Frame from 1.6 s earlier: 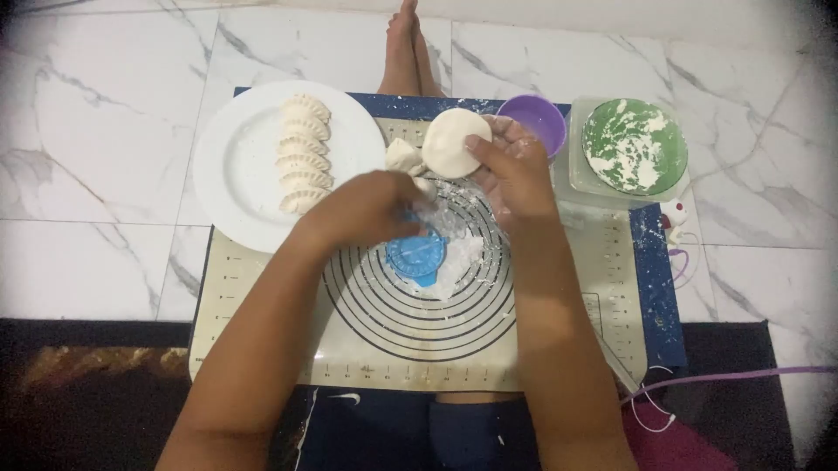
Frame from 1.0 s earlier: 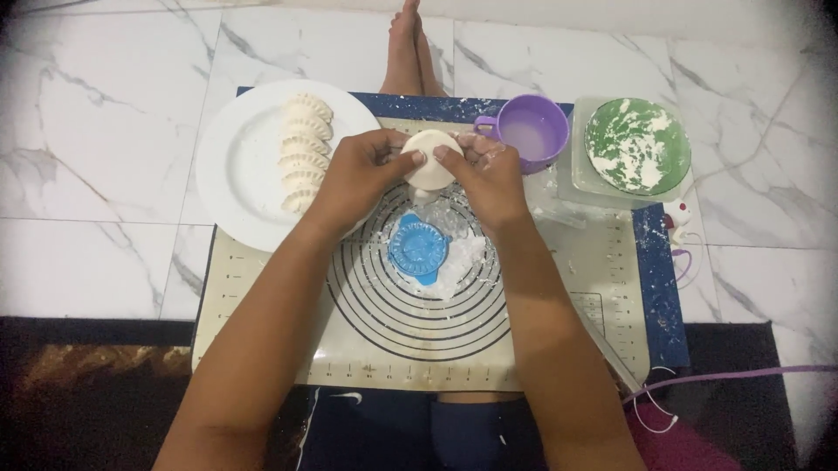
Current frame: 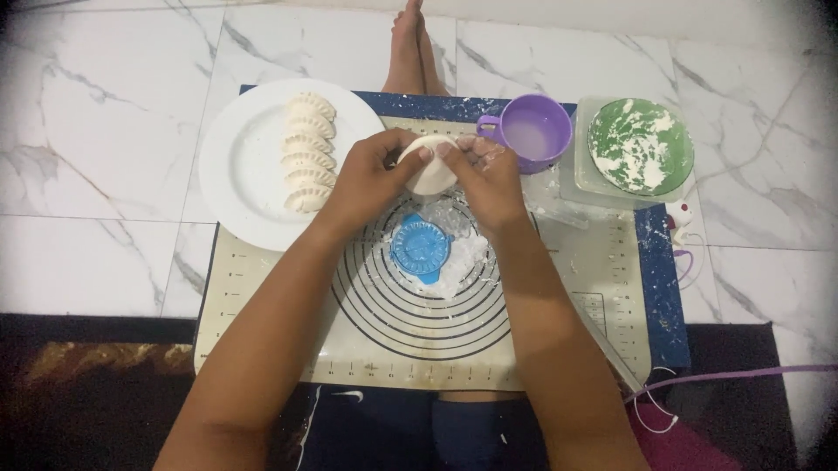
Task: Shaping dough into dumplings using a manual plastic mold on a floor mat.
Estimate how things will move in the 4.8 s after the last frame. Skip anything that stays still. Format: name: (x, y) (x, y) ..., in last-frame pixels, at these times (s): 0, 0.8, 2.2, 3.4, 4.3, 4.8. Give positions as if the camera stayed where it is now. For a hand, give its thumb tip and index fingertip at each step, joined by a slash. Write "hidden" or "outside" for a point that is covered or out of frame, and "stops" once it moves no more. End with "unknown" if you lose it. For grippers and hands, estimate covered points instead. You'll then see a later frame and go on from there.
dough wrapper / dumpling: (431, 164) (433, 172) (434, 166) (438, 171) (438, 158) (471, 139)
left hand: (427, 151)/(426, 148) (424, 156)/(422, 156) (431, 161)/(425, 154) (426, 165)/(424, 153) (412, 137)/(407, 129) (412, 219)/(403, 208)
right hand: (439, 145)/(444, 148) (439, 146)/(445, 136) (443, 142)/(445, 147) (443, 141)/(445, 147) (432, 158)/(448, 126) (470, 136)/(486, 114)

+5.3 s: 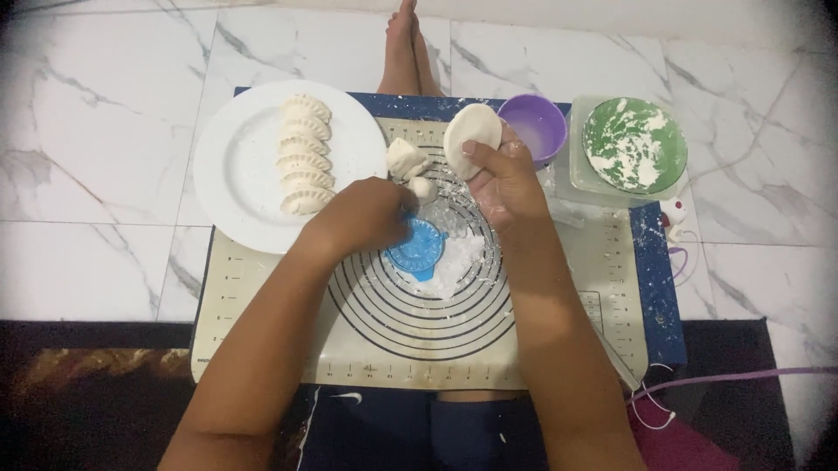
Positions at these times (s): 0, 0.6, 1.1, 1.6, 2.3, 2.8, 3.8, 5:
blue plastic dumpling mold: (415, 246) (415, 258) (417, 147) (426, 136) (429, 145) (428, 148) (416, 146) (409, 143)
dough wrapper / dumpling: (471, 141) (474, 132) (508, 117) (442, 148) (442, 152) (443, 153) (418, 158) (432, 145)
left hand: (398, 232)/(406, 212) (398, 241)/(408, 221) (404, 159)/(394, 157) (407, 155)/(411, 143) (402, 155)/(413, 146) (394, 137)/(416, 141) (423, 154)/(411, 147) (404, 151)/(415, 139)
right hand: (468, 144)/(482, 118) (484, 128)/(492, 112) (531, 118)/(532, 97) (446, 142)/(461, 125) (447, 139)/(456, 125) (435, 149)/(452, 115) (426, 162)/(435, 122) (437, 150)/(448, 127)

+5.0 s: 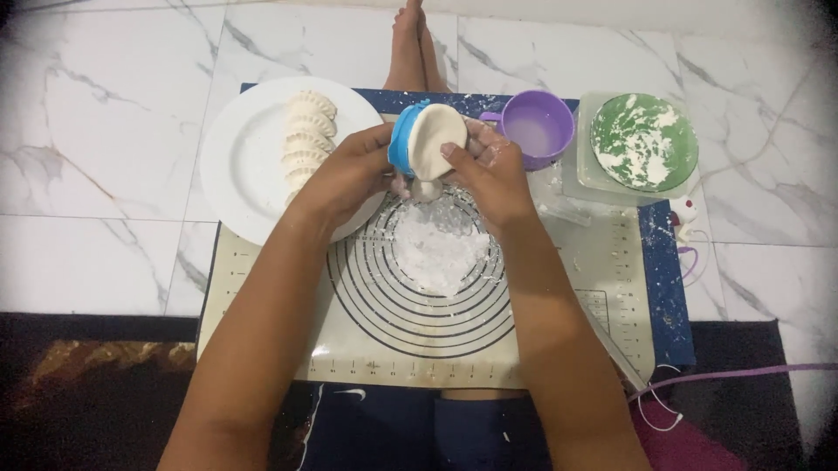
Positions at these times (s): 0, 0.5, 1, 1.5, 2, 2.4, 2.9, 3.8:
blue plastic dumpling mold: (412, 140) (415, 140) (420, 143) (418, 149) (414, 155) (418, 160) (420, 158) (391, 125)
dough wrapper / dumpling: (436, 141) (438, 143) (438, 139) (435, 143) (415, 152) (418, 159) (417, 158) (400, 121)
left hand: (407, 147)/(419, 136) (403, 138)/(419, 130) (425, 154)/(430, 142) (426, 159)/(425, 154) (431, 163)/(418, 134) (437, 168)/(424, 144) (437, 165)/(423, 145) (386, 114)/(382, 121)
right hand: (442, 147)/(453, 123) (421, 169)/(443, 125) (427, 167)/(441, 133) (416, 178)/(430, 144) (437, 152)/(431, 120) (438, 153)/(434, 133) (438, 146)/(435, 133) (467, 128)/(451, 121)

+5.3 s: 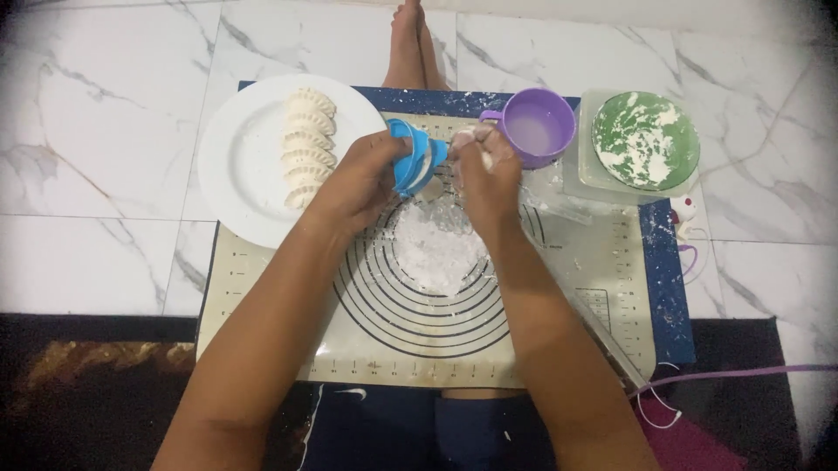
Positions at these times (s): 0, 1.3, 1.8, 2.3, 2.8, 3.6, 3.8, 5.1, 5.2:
blue plastic dumpling mold: (414, 157) (384, 126) stops
dough wrapper / dumpling: (422, 164) (393, 130) stops
small dough ball: (429, 188) (428, 183) (459, 161) (463, 169) (465, 158) (475, 163) (467, 169) (476, 160) (482, 169)
left hand: (412, 141)/(408, 154) (377, 110)/(373, 126) (369, 108)/(365, 122) (369, 109)/(367, 121) (369, 110)/(366, 122) (371, 110)/(368, 121) (368, 110)/(369, 118) (371, 108)/(365, 128) (371, 109)/(364, 130)
right hand: (460, 140)/(458, 146) (418, 192)/(444, 172) (449, 154)/(452, 137) (460, 138)/(461, 148) (488, 113)/(466, 136) (484, 122)/(474, 133) (466, 134)/(466, 124) (486, 122)/(478, 128) (517, 124)/(488, 144)

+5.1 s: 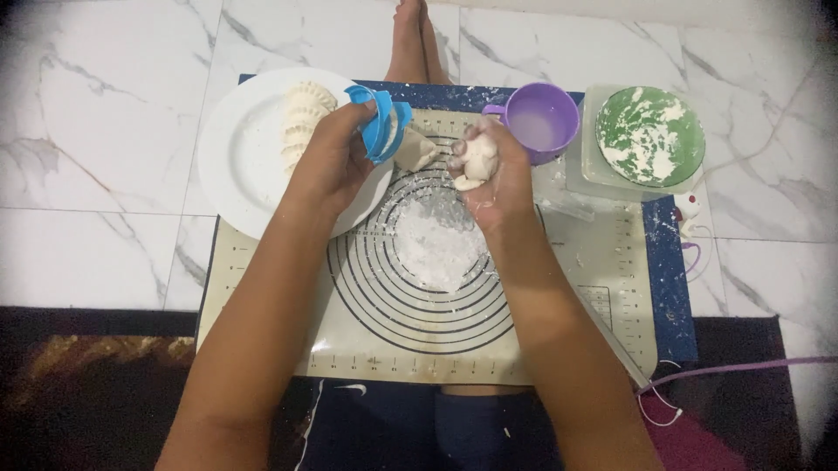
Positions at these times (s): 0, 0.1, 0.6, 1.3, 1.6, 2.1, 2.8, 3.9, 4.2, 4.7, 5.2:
blue plastic dumpling mold: (381, 123) (380, 123) (381, 125) (416, 171) (420, 167) (407, 147) (425, 132) (427, 125) (430, 130) (433, 131) (437, 141)
dough wrapper / dumpling: (392, 130) (391, 129) (390, 131) (423, 153) (427, 159) (412, 146) (428, 133) (446, 123) (451, 130) (453, 130) (457, 139)
small dough ball: (479, 157) (485, 166) (470, 148) (470, 135) (479, 152) (441, 208) stops
left hand: (374, 104)/(368, 124) (374, 104)/(367, 125) (374, 107)/(369, 124) (417, 164)/(417, 164) (414, 161)/(421, 162) (391, 143)/(399, 142) (412, 141)/(410, 112) (400, 122)/(409, 121) (406, 126)/(414, 125) (419, 149)/(416, 142) (426, 157)/(426, 151)
right hand: (490, 119)/(482, 125) (521, 120)/(492, 141) (502, 123)/(478, 118) (490, 129)/(488, 111) (503, 112)/(481, 122) (443, 145)/(433, 157) (437, 143)/(445, 119) (473, 117)/(473, 103) (455, 127)/(465, 110) (438, 147)/(467, 104) (442, 155)/(462, 114)

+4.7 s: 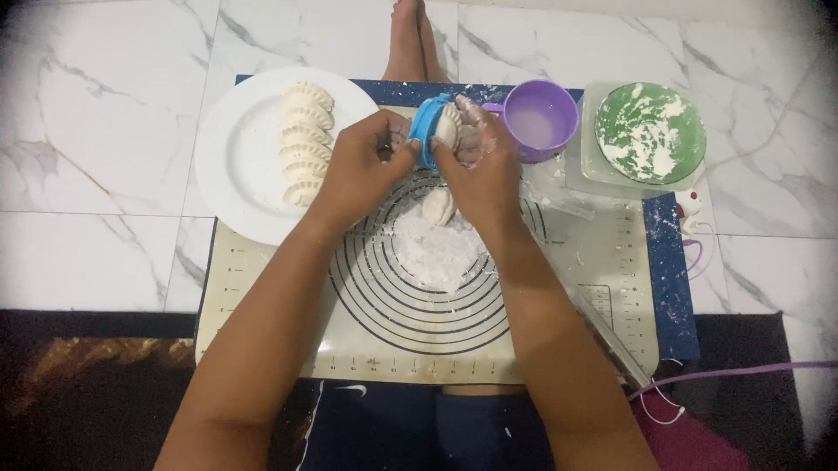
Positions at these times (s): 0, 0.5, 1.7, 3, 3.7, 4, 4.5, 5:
blue plastic dumpling mold: (428, 130) (432, 140) (434, 142) (131, 52) (159, 87) (179, 88) (193, 90) (213, 92)
dough wrapper / dumpling: (448, 128) (452, 137) (458, 141) (369, 184) (309, 205) (304, 209) stops
left hand: (414, 147)/(411, 141) (421, 155)/(421, 150) (423, 155)/(418, 151) (102, 91)/(124, 81) (139, 116)/(154, 107) (157, 115)/(172, 108) (167, 112)/(180, 107) (190, 111)/(200, 109)
right hand: (434, 145)/(462, 101) (438, 153)/(457, 112) (442, 149)/(459, 114) (373, 204)/(360, 159) (336, 214)/(335, 189) (327, 209)/(321, 197) (423, 195)/(453, 163) (424, 222)/(442, 186)

